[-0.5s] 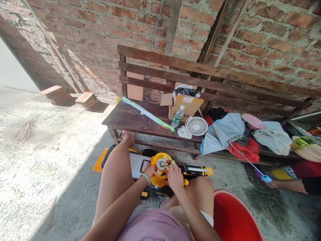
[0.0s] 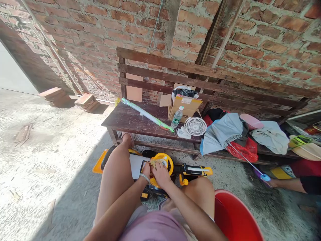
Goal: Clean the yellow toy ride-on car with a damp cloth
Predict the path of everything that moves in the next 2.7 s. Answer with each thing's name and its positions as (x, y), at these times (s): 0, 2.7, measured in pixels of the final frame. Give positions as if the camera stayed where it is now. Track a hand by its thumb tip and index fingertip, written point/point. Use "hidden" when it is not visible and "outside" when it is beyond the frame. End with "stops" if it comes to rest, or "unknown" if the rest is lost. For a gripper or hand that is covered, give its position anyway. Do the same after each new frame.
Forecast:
yellowish patterned cleaning cloth: (156, 163) (192, 173)
right hand: (155, 171)/(151, 167) (194, 169)/(193, 166)

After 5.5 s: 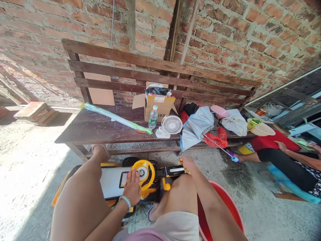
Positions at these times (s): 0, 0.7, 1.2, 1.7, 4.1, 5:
yellowish patterned cleaning cloth: hidden (166, 164) (164, 164) (178, 164) (171, 177) (164, 167)
left hand: (139, 184)/(139, 171) (137, 185)/(138, 172) (139, 185)/(138, 171) (139, 185)/(140, 171) (142, 186)/(138, 170) (138, 201)/(139, 174)

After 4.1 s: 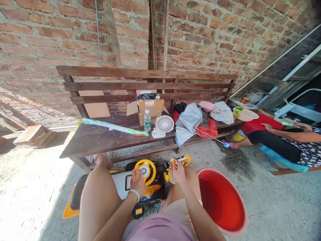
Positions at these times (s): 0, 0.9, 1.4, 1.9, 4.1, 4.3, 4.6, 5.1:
yellowish patterned cleaning cloth: (172, 171) (163, 163) (164, 165) (166, 164) hidden (162, 163) (161, 163) (163, 162)
left hand: (146, 184)/(140, 170) (145, 198)/(142, 174) (147, 198)/(143, 175) unknown
right hand: (173, 168)/(172, 162) (167, 171)/(164, 161) (168, 172)/(165, 162) (170, 171)/(167, 161) unknown

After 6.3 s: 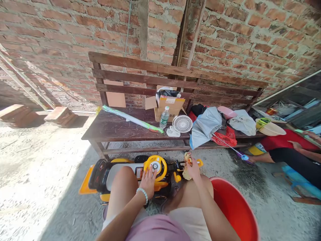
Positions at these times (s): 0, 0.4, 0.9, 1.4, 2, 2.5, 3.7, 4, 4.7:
yellowish patterned cleaning cloth: (187, 166) (179, 162) (190, 168) (182, 173) (192, 170) (193, 169) (181, 176) (190, 170) (189, 170)
left hand: (153, 185)/(156, 171) (151, 186)/(155, 171) (148, 185)/(154, 171) (148, 185)/(155, 170) (146, 183)/(153, 170) (153, 177)/(155, 166) stops
right hand: (187, 164)/(186, 158) (184, 166)/(179, 159) (194, 165)/(191, 161) (183, 171)/(180, 161) (195, 169)/(193, 162) (198, 169)/(194, 161) (184, 170)/(181, 169) (190, 165)/(192, 161) (190, 171)/(191, 166)

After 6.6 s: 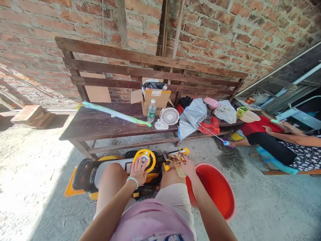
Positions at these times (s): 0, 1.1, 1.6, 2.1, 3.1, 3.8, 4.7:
yellowish patterned cleaning cloth: (178, 163) (171, 164) (172, 153) (172, 144) (170, 153) (181, 153) (180, 154)
right hand: (181, 162)/(180, 155) (171, 155)/(171, 154) unknown

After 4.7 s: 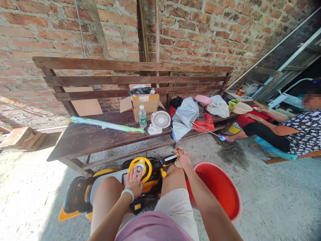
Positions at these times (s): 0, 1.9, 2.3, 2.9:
yellowish patterned cleaning cloth: (177, 157) (181, 169) (164, 174) (166, 172)
right hand: (181, 158)/(179, 151) (181, 164)/(181, 161) (162, 175)/(165, 167) (166, 169)/(165, 171)

